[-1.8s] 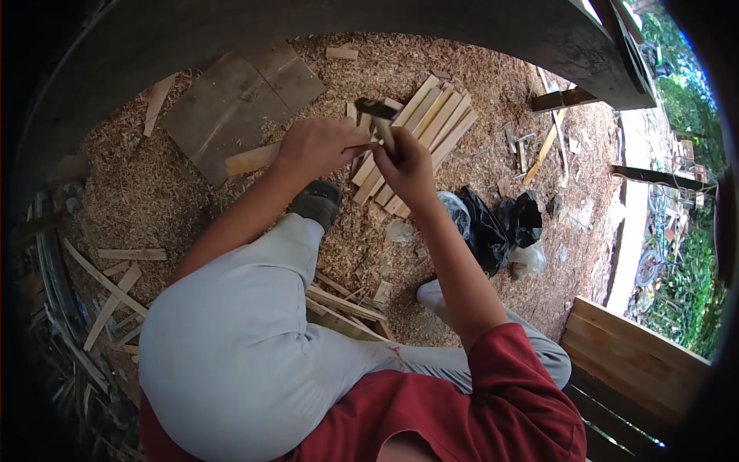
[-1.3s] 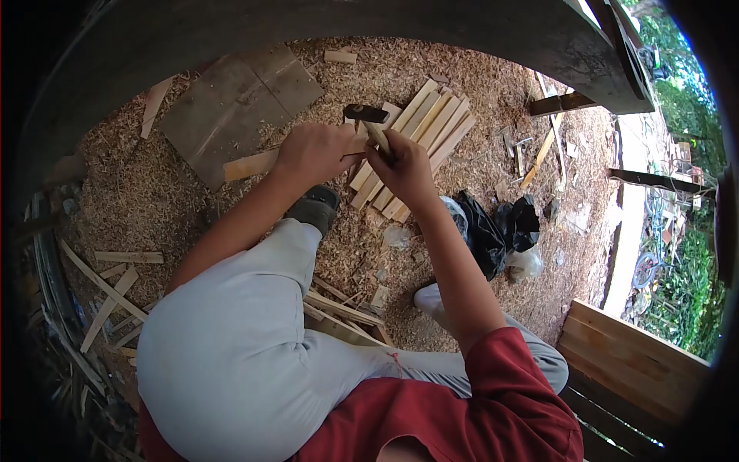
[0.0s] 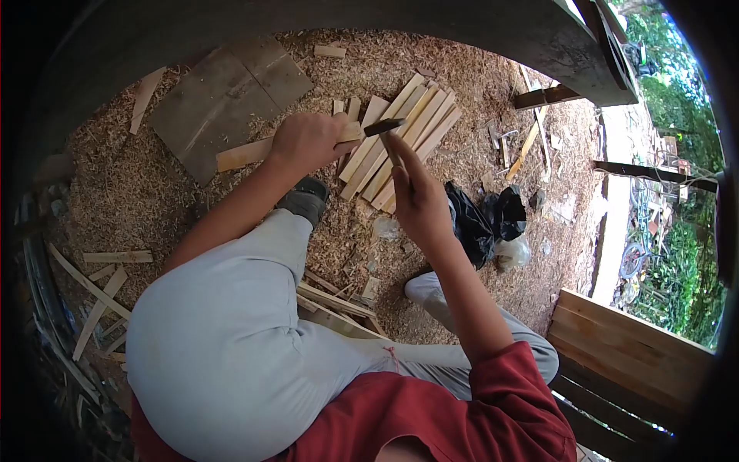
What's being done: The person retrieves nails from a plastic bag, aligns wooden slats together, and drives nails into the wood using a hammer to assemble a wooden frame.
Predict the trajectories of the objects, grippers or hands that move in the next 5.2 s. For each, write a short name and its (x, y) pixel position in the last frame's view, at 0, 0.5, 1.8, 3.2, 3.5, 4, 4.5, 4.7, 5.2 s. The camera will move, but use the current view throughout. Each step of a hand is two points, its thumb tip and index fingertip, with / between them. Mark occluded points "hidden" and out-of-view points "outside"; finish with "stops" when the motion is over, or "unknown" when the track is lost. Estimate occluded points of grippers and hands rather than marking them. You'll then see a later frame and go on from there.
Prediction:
hammer with wooden handle: (393, 150) (398, 138) (387, 144) (404, 135) (387, 149) (418, 136) (384, 154) (409, 142) (382, 156)
right hand: (397, 170)/(394, 136) (396, 166)/(400, 121) (392, 175)/(380, 134) (401, 168)/(403, 117) (391, 184)/(380, 138) (406, 167)/(420, 117) (388, 185)/(380, 142) (397, 171)/(408, 123) (388, 188)/(378, 141)

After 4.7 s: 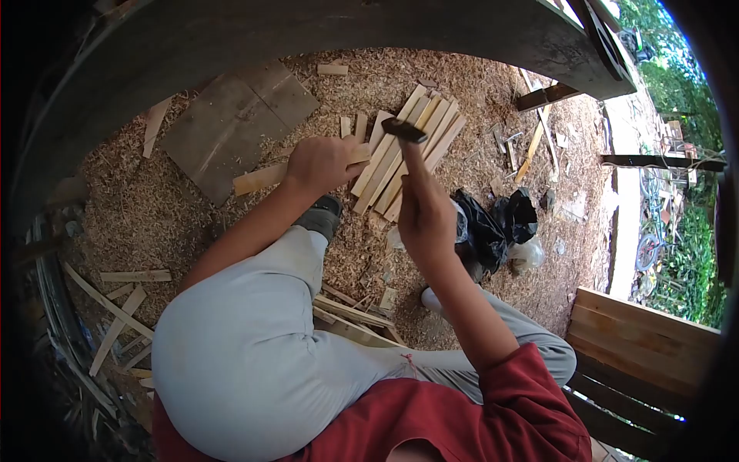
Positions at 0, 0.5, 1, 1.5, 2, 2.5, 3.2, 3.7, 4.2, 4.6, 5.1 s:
hammer with wooden handle: (412, 156) (389, 170) (418, 154) (383, 176) (419, 165) (392, 170) (389, 171) (384, 165) (401, 185) (403, 201) (403, 201)
U-shaped wooden frame: (278, 173) (280, 176) (280, 175) (280, 174) (280, 174) (281, 173) (280, 174) (280, 175) (289, 149) (323, 136) (355, 118)
left hand: (363, 165)/(346, 152) (364, 168)/(345, 157) (363, 168)/(347, 155) (366, 167)/(348, 153) (367, 167)/(346, 153) (364, 167)/(343, 155) (350, 164)/(342, 155) (348, 161)/(341, 153) (347, 155)/(345, 133) (374, 157)/(380, 125) (271, 124)/(267, 98)
right hand: (404, 184)/(410, 138) (397, 200)/(384, 156) (406, 187)/(410, 140) (394, 204)/(379, 163) (405, 191)/(409, 150) (395, 199)/(387, 156) (389, 198)/(384, 156) (387, 192)/(381, 150) (400, 200)/(408, 188) (393, 172)/(410, 149) (417, 158)/(418, 147)

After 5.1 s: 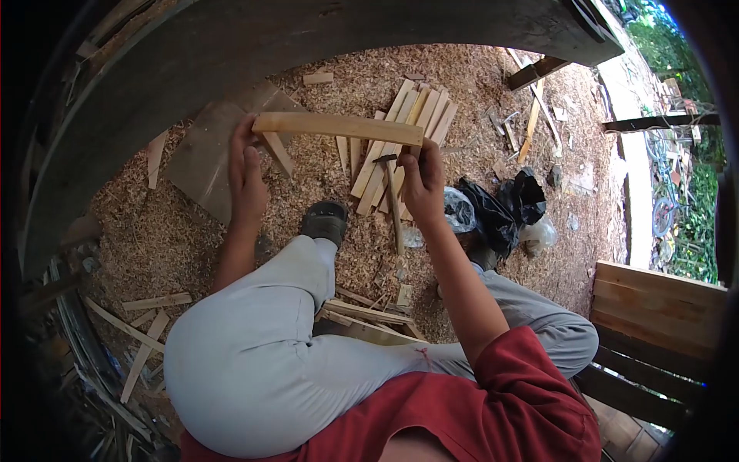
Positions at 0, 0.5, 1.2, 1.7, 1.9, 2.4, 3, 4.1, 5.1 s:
U-shaped wooden frame: (337, 125) (333, 142) (322, 148) (309, 152) (306, 152) (287, 180) (260, 154) (228, 136) (230, 133)
short pale wooden slat: (356, 155) (356, 155) (356, 155) (356, 155) (356, 155) (356, 155) (356, 155) (338, 132) (354, 139)
short pale wooden slat: (343, 155) (343, 155) (343, 155) (343, 155) (343, 155) (343, 155) (343, 155) (332, 133) (332, 144)
left hand: (257, 145)/(251, 119) (244, 137)/(263, 144) (244, 153)/(260, 155) (230, 166)/(246, 165) (228, 167)/(244, 164) (224, 183)/(238, 178) (204, 198)/(218, 193) (198, 176)/(206, 175) (328, 170)/(326, 156)
right hand: (406, 154)/(405, 143) (413, 137)/(396, 139) (400, 126)/(391, 138) (392, 127)/(366, 131) (383, 126)/(365, 134) (336, 167)/(346, 154) (359, 160)/(359, 153) (341, 163)/(348, 152) (360, 122)/(343, 131)

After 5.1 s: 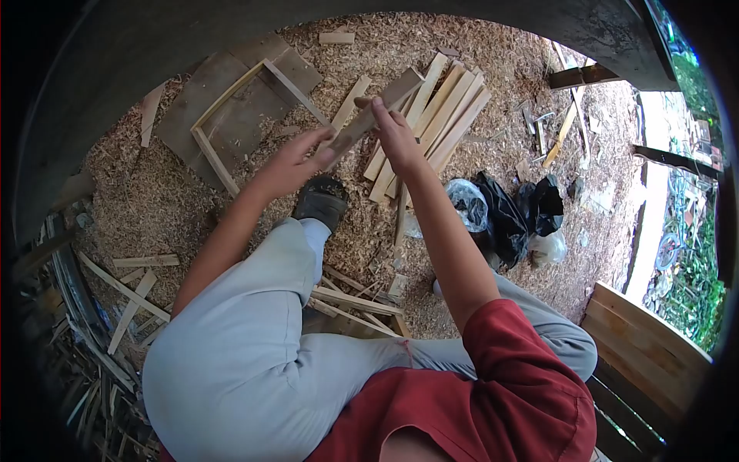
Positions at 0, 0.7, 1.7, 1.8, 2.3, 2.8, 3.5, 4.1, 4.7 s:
U-shaped wooden frame: (227, 94) (227, 94) (227, 94) (227, 94) (227, 94) (227, 94) (282, 90) (290, 76) (292, 70)
short pale wooden slat: (364, 124) (321, 113) (306, 128) (302, 128) (295, 142) (290, 153) stops
wide pinkish plank with a knot: (390, 98) (417, 138) (389, 153) (392, 158) (372, 135) stops
short brown wooden slat: hidden (383, 160) (383, 160) (371, 163) (357, 215) (345, 223) stops
left hand: (331, 150)/(331, 131) (311, 147)/(310, 144) (290, 159)/(294, 155) (290, 158)/(293, 151) (304, 170)/(306, 156) (239, 182)/(226, 179) (234, 172)/(249, 173) (240, 171)/(254, 170) (242, 168)/(257, 168)
right hand: (377, 98)/(355, 103) (416, 187)/(415, 161) (383, 130)/(396, 104) (374, 137)/(388, 112) (359, 171)/(362, 160) (318, 141)/(326, 115) (347, 145)/(351, 155) (358, 138)/(358, 150) (358, 137)/(354, 149)

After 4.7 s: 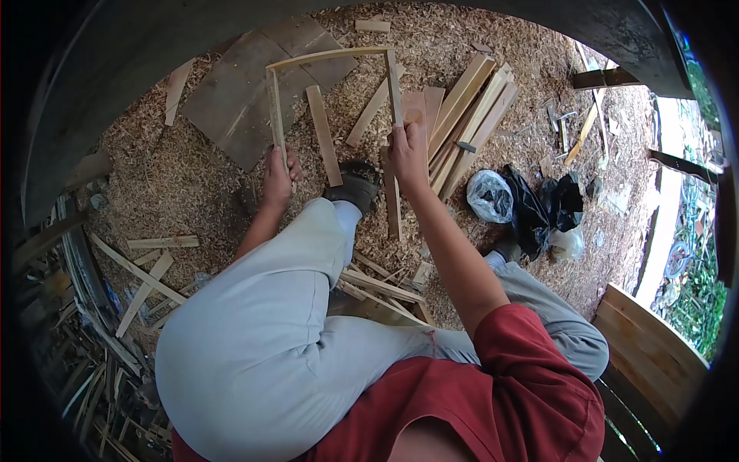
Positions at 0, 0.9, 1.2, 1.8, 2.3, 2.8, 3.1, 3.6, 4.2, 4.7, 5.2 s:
U-shaped wooden frame: (330, 53) (338, 42) (337, 38) (318, 52) (314, 50) (330, 47) (341, 47) (326, 57) (316, 91) (315, 110) (329, 108)
left hand: (275, 147)/(290, 148) (280, 140)/(295, 141) (277, 139)/(294, 139) (267, 143)/(290, 144) (267, 142)/(290, 144) (270, 140)/(291, 142) (275, 140)/(295, 142) (257, 147)/(282, 145) (254, 147)/(270, 139) (231, 149)/(250, 141) (344, 97)/(334, 70)
right hand: (397, 122)/(392, 133) (402, 118)/(400, 126) (405, 118)/(403, 121) (388, 148)/(395, 136) (386, 144)/(395, 132) (395, 144)/(400, 134) (405, 145)/(407, 133) (393, 138)/(397, 125) (382, 148)/(384, 128) (380, 139)/(380, 121) (376, 140)/(379, 129)

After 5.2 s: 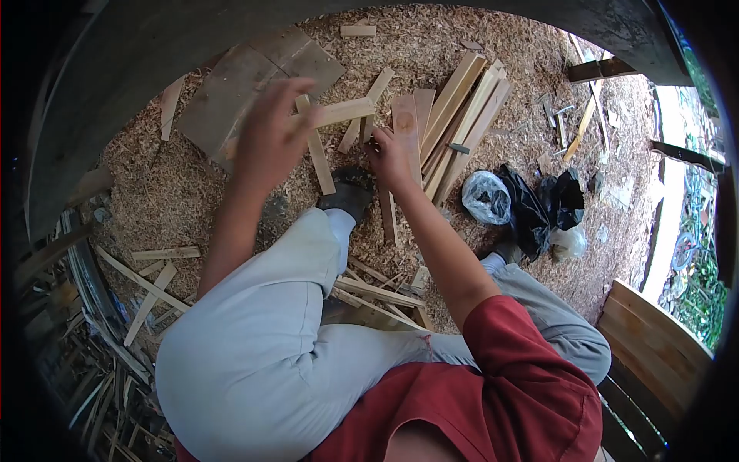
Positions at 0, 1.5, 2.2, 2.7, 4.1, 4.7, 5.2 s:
hammer with wooden handle: (445, 174) (408, 130) (423, 116) (407, 138) (395, 120) (413, 129) (378, 158)
U-shaped wooden frame: (318, 117) (310, 131) (306, 133) (304, 141) (312, 130) (238, 114) (261, 102)
left hand: (320, 109)/(310, 83) (372, 129)/(349, 113) (373, 135)/(347, 120) (369, 139)/(346, 123) (323, 149)/(313, 115) (275, 89)/(274, 75) (221, 113)/(219, 108)
right hand: (365, 147)/(368, 135) (418, 147)/(411, 119) (427, 145)/(421, 110) (421, 172)/(410, 141) (346, 170)/(381, 141) (399, 139)/(407, 146) (373, 167)/(384, 169)

